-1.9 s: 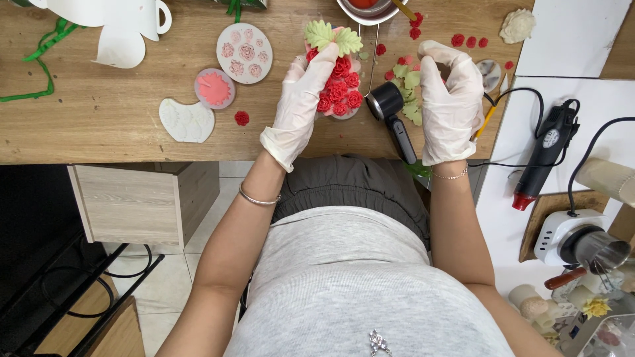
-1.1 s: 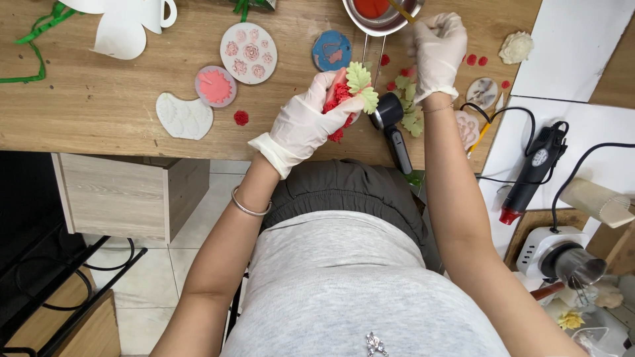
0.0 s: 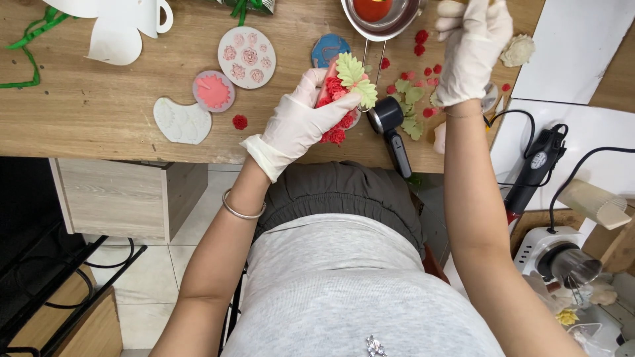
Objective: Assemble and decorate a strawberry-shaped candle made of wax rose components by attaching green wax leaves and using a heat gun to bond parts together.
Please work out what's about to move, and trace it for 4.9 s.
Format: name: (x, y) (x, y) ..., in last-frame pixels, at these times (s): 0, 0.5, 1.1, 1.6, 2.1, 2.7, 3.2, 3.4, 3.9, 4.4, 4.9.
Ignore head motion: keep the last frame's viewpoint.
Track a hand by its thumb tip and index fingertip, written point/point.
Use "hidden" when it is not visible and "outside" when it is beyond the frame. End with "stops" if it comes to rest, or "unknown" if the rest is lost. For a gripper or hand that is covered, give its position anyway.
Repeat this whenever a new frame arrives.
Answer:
strawberry candle of red wax roses with green leaves: (341, 97) (347, 94) (347, 95) (347, 96) (347, 94) (345, 89) (338, 84) (336, 82) (328, 79) (303, 95) (329, 113)
long gold spoon: (408, 17) (421, 58) (405, 77) (402, 81) (400, 86) (491, 12) (397, 3) (403, 8) (412, 11) (410, 17) (410, 17)
dark handheld mini blower fan: (392, 133) (392, 133) (392, 133) (392, 133) (392, 133) (392, 133) (392, 133) (392, 133) (392, 133) (389, 121) (431, 131)
left hand: (353, 96)/(346, 77) (365, 93)/(350, 66) (363, 91)/(350, 74) (362, 90)/(349, 71) (364, 90)/(352, 70) (361, 91)/(345, 64) (358, 99)/(327, 49) (356, 96)/(326, 46) (341, 95)/(308, 49) (321, 95)/(292, 68) (345, 116)/(317, 98)
right hand: outside (522, 46)/(486, 56) (494, 55)/(461, 64) (491, 60)/(461, 65) (492, 65)/(463, 70) (554, 4)/(521, 12) outside outside/(425, 4) (429, 10)/outside (378, 147)/(401, 124) (411, 142)/(418, 121)

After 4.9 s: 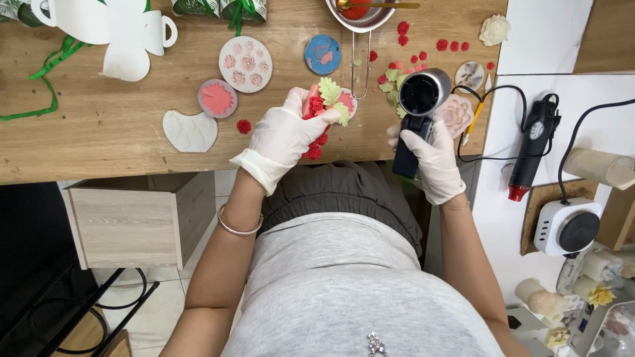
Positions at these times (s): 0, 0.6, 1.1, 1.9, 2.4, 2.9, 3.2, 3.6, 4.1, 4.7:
strawberry candle of red wax roses with green leaves: (320, 114) (321, 116) (321, 113) (322, 116) (318, 124) (317, 122) (317, 123) (316, 124) (330, 125) (356, 134)
dark handheld mini blower fan: (418, 117) (372, 106) (376, 108) (375, 100) (368, 94) (365, 88) (363, 80) (364, 83) (394, 92) (427, 97)
left hand: (336, 114)/(308, 102) (341, 119)/(314, 99) (341, 117)/(312, 95) (339, 110)/(316, 102) (292, 77)/(324, 106) (281, 75)/(323, 106) (283, 77)/(321, 109) (280, 74)/(321, 107) (313, 70)/(330, 108) (340, 86)/(350, 109)
right hand: (404, 133)/(409, 113) (375, 125)/(386, 86) (377, 127)/(390, 91) (378, 120)/(389, 80) (384, 115)/(380, 72) (379, 108)/(373, 63) (377, 102)/(370, 54) (376, 105)/(370, 60) (389, 118)/(396, 74) (416, 116)/(425, 78)

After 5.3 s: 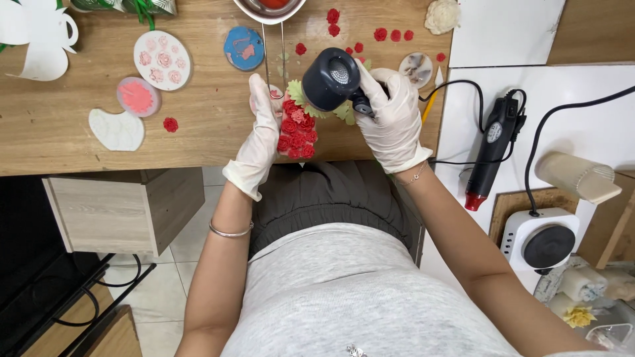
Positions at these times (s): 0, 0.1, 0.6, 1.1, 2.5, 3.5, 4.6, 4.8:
strawberry candle of red wax roses with green leaves: (299, 122) (301, 122) (286, 105) (265, 93) (268, 80) (241, 59) (214, 53) (209, 52)
dark handheld mini blower fan: (341, 85) (340, 84) (333, 83) (317, 96) (336, 75) (311, 109) stops
left hand: (255, 97)/(259, 80) (260, 96)/(256, 90) (244, 68)/(262, 70) (231, 71)/(246, 52) (238, 40)/(262, 39) (174, 22)/(243, 26) (137, 25)/(212, 17) (139, 26)/(208, 14)
right hand: (362, 104)/(356, 63) (361, 100)/(354, 58) (349, 109)/(353, 64) (324, 123)/(336, 81) (333, 104)/(352, 69) (345, 94)/(349, 86) (345, 11)/outside (346, 8)/outside

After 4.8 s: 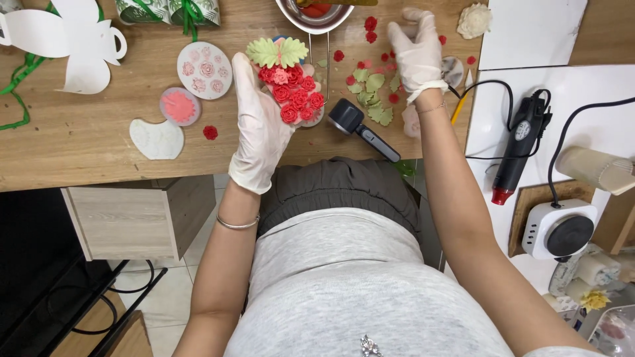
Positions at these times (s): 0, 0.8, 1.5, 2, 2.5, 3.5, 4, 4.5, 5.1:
strawberry candle of red wax roses with green leaves: (288, 81) (303, 78) (307, 80) (326, 61) (326, 70) (329, 77) (334, 78) (312, 89) (140, 143)
red wax rose: (210, 132) (210, 132) (210, 132) (210, 132) (210, 132) (210, 132) (210, 132) (210, 132) (222, 120)
tiny pink wax flower: hidden (410, 85) (422, 61) (372, 91) (334, 106) (341, 113) (344, 116) hidden hidden
left hand: (231, 62)/(284, 45) (252, 58)/(305, 46) (260, 55)/(313, 50) (275, 46)/(330, 29) (313, 60)/(314, 37) (330, 83)/(317, 54) (302, 59)/(334, 47) (270, 70)/(312, 58) (72, 166)/(105, 121)
right hand: (391, 29)/(405, 16) (405, 93)/(420, 82) (418, 67)/(420, 66) (391, 82)/(382, 78) (351, 99)/(355, 84) (347, 119)/(347, 103) (374, 99)/(380, 96) (388, 83)/(398, 82) (218, 139)/(218, 121)

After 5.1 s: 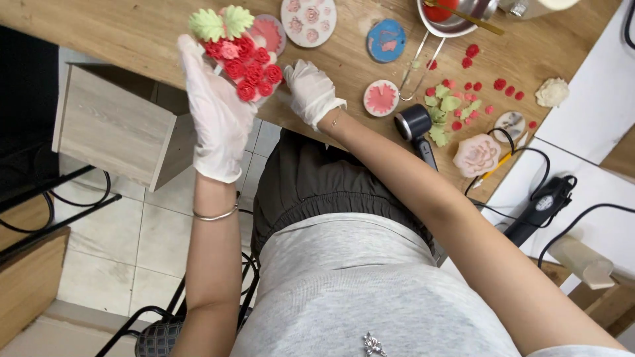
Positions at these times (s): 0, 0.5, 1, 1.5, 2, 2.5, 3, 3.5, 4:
strawberry candle of red wax roses with green leaves: (240, 56) (286, 65) (381, 68) (403, 72) (401, 70) (401, 66) (427, 73) (429, 78) (424, 75)
long gold spoon: (462, 15) (462, 15) (463, 17) (464, 19) (464, 20) (483, 12) hidden hidden hidden
red wax rose: (317, 73) (339, 67) (391, 81) hidden hidden hidden (448, 87) (452, 84) (445, 82)
left hand: (173, 43)/(216, 16) (237, 51)/(287, 40) (366, 54)/(382, 45) (404, 61)/(404, 52) (406, 78)/(399, 50) (407, 70)/(399, 43) (405, 35)/(439, 50) (411, 42)/(447, 46) (405, 54)/(427, 53)
right hand: (281, 90)/(290, 73) (330, 79)/(339, 59) (373, 90)/(399, 68) (490, 80)/(495, 77) (493, 27)/(505, 29) (471, 75)/(485, 66) (418, 97)/(450, 82) (425, 90)/(458, 82) (418, 89)/(454, 77)

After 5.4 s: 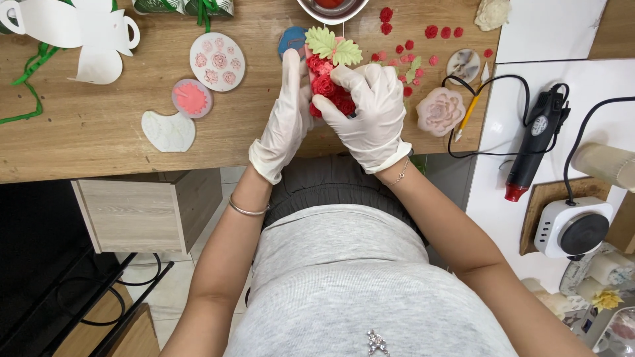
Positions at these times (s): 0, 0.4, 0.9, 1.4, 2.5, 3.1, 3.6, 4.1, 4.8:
strawberry candle of red wax roses with green leaves: (330, 73) (331, 70) (328, 70) (319, 71) (319, 84) (319, 79) (308, 70) (317, 72) (314, 94)
red wax rose: (323, 86) (329, 84) (327, 80) (320, 84) (318, 95) (318, 91) (313, 76) (370, 61) (411, 7)
left hand: (293, 59)/(326, 46) (283, 59)/(324, 44) (298, 60)/(318, 50) (304, 61)/(314, 51) (286, 63)/(319, 54) (294, 77)/(305, 50) (270, 53)/(308, 40) (278, 54)/(318, 45) (269, 77)/(304, 65)
right hand: (318, 97)/(337, 72) (322, 93)/(342, 71) (320, 96)/(345, 68) (384, 75)/(402, 52) outside/(388, 1) outside/(346, 9) (338, 68)/(358, 42) (366, 69)/(385, 51) (420, 17)/(435, 4)

